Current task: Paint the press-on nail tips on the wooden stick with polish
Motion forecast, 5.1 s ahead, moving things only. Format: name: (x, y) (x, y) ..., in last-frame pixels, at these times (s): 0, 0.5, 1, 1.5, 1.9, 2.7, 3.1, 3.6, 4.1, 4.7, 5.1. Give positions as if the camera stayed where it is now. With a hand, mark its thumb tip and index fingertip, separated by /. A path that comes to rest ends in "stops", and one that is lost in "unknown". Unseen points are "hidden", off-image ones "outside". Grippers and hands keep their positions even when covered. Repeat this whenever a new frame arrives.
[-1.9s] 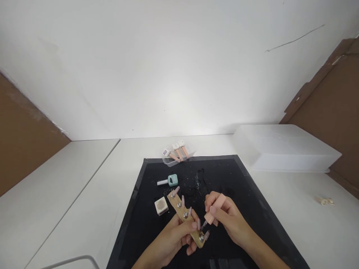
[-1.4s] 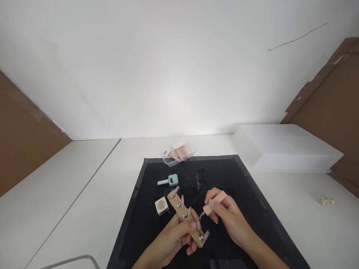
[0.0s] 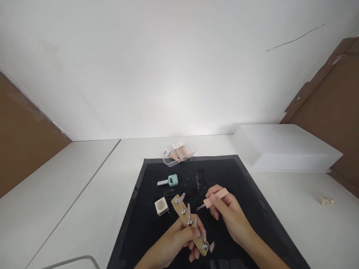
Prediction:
wooden stick with press-on nail tips: (190, 224) (192, 229) (193, 230) (194, 230) (192, 230) (188, 214) (182, 205) (181, 204) (182, 203) (180, 199) (179, 207)
pink-handled nail polish brush: (214, 198) (213, 206) (214, 201) (217, 199) (217, 198) (219, 198) (220, 192) (210, 191) (204, 187) (206, 197) (205, 200)
left hand: (202, 233)/(202, 235) (200, 243)/(205, 240) (200, 246)/(205, 244) (201, 246)/(206, 244) (198, 246)/(205, 245) (190, 210)/(199, 205) (185, 204)/(179, 203) (181, 203)/(176, 202) (180, 205)/(176, 201) (172, 198)/(172, 199) (170, 202)/(167, 208)
right hand: (210, 194)/(207, 201) (210, 203)/(206, 210) (212, 199)/(208, 206) (215, 197)/(211, 204) (216, 197)/(210, 201) (215, 193)/(213, 194) (217, 187)/(215, 187) (209, 188)/(204, 181) (207, 192)/(200, 188) (200, 201)/(197, 194) (200, 213)/(197, 201)

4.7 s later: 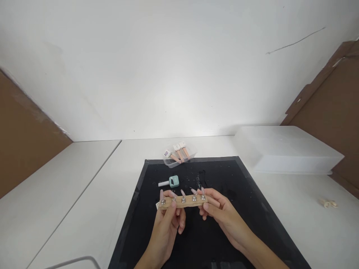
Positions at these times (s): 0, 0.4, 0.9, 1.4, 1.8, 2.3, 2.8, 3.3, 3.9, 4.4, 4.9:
wooden stick with press-on nail tips: (183, 201) (181, 209) (179, 221) (179, 220) (181, 225) (184, 228) (184, 228) (184, 228) (185, 228) (184, 227) (182, 222)
pink-handled nail polish brush: (209, 199) (208, 202) (207, 211) (229, 197) (229, 207) (226, 207) (225, 208) (225, 208) (228, 206) (228, 210) (226, 212)
left hand: (175, 199)/(174, 200) (172, 203)/(170, 209) (187, 225)/(184, 213) (190, 218)/(183, 214) (192, 222)/(186, 219) (196, 227)/(190, 224) (196, 227)/(190, 223) (195, 226)/(190, 222) (195, 226)/(189, 222) (195, 225)/(189, 222) (195, 222)/(187, 219)
right hand: (203, 203)/(199, 196) (203, 215)/(200, 203) (203, 225)/(198, 208) (233, 193)/(219, 197) (235, 207)/(223, 214) (225, 207)/(221, 215) (225, 210)/(219, 217) (226, 211)/(219, 219) (230, 209)/(221, 215) (227, 210)/(221, 218) (230, 214)/(220, 221)

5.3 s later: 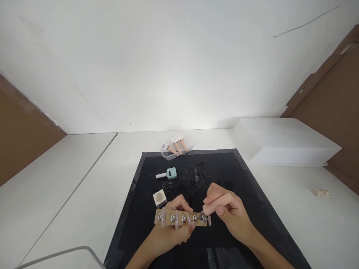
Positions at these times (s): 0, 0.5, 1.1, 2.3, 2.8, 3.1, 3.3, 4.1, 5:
wooden stick with press-on nail tips: (183, 218) (183, 219) (184, 200) (182, 199) (183, 199) (183, 200) (183, 199) (184, 199) (182, 197)
pink-handled nail polish brush: (216, 205) (217, 203) (220, 194) (195, 211) (194, 212) (194, 213) (194, 213) (206, 212) (208, 208)
left hand: (197, 223)/(188, 217) (197, 224)/(190, 217) (186, 203)/(188, 190) (183, 209)/(185, 186) (183, 211)/(186, 186) (183, 211)/(186, 187) (183, 210)/(186, 186) (184, 207)/(186, 187) (182, 204)/(184, 186)
right hand: (219, 211)/(208, 212) (220, 206)/(209, 211) (219, 196)/(220, 192) (195, 210)/(194, 211) (195, 214)/(195, 210) (195, 216)/(195, 210) (194, 217)/(194, 210) (203, 216)/(204, 215) (204, 210)/(204, 217)

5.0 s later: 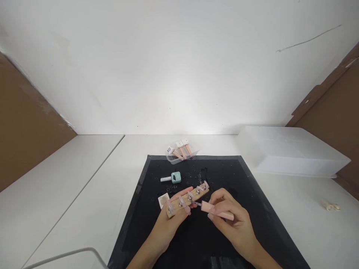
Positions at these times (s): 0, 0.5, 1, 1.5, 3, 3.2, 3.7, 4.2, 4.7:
wooden stick with press-on nail tips: (189, 199) (194, 221) (196, 233) (196, 234) (148, 173) (150, 166) (170, 185) (179, 197) (190, 210)
pink-handled nail polish brush: (215, 211) (227, 196) (215, 209) (215, 208) (211, 190) (207, 179) (209, 179) (209, 179) (214, 179)
left hand: (190, 206)/(191, 189) (190, 215)/(198, 214) (192, 225)/(200, 209) (193, 228)/(202, 227) (146, 170)/(152, 166) (147, 166)/(150, 163) (164, 177)/(172, 178) (176, 185)/(183, 193) (190, 201)/(196, 211)
right hand: (211, 213)/(212, 218) (234, 192)/(224, 195) (218, 209)/(208, 207) (219, 206)/(208, 206) (215, 180)/(208, 186) (213, 171)/(204, 175) (208, 172)/(207, 179) (210, 169)/(206, 179) (213, 168)/(211, 178)

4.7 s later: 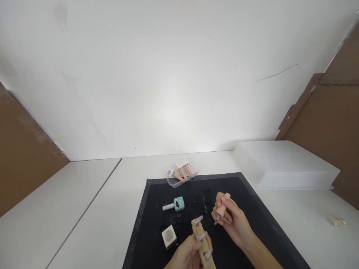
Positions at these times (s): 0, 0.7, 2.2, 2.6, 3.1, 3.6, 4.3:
wooden stick with press-on nail tips: (204, 248) (209, 252) stops
pink-handled nail polish brush: (223, 207) (221, 210) (219, 205) (217, 210) (215, 212) (216, 211) (219, 207)
left hand: (202, 236)/(210, 249) (203, 229)/(214, 249) stops
right hand: (220, 195)/(220, 207) (219, 198)/(219, 210) (218, 201)/(215, 204) (215, 203)/(213, 212) (211, 206)/(211, 215) (212, 203)/(213, 214) (214, 199)/(216, 209)

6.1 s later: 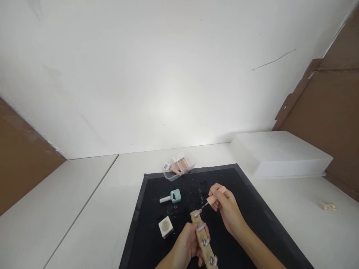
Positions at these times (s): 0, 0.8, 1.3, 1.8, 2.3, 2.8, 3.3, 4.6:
pink-handled nail polish brush: (215, 197) (211, 200) (214, 197) (207, 202) (212, 199) (214, 197) (213, 198) (216, 200)
right hand: (210, 188)/(212, 198) (206, 195)/(210, 208) (211, 190)/(213, 202) (204, 196)/(205, 205) (207, 193)/(210, 199) (210, 191)/(211, 197) (208, 193)/(212, 199) (211, 187)/(216, 201)

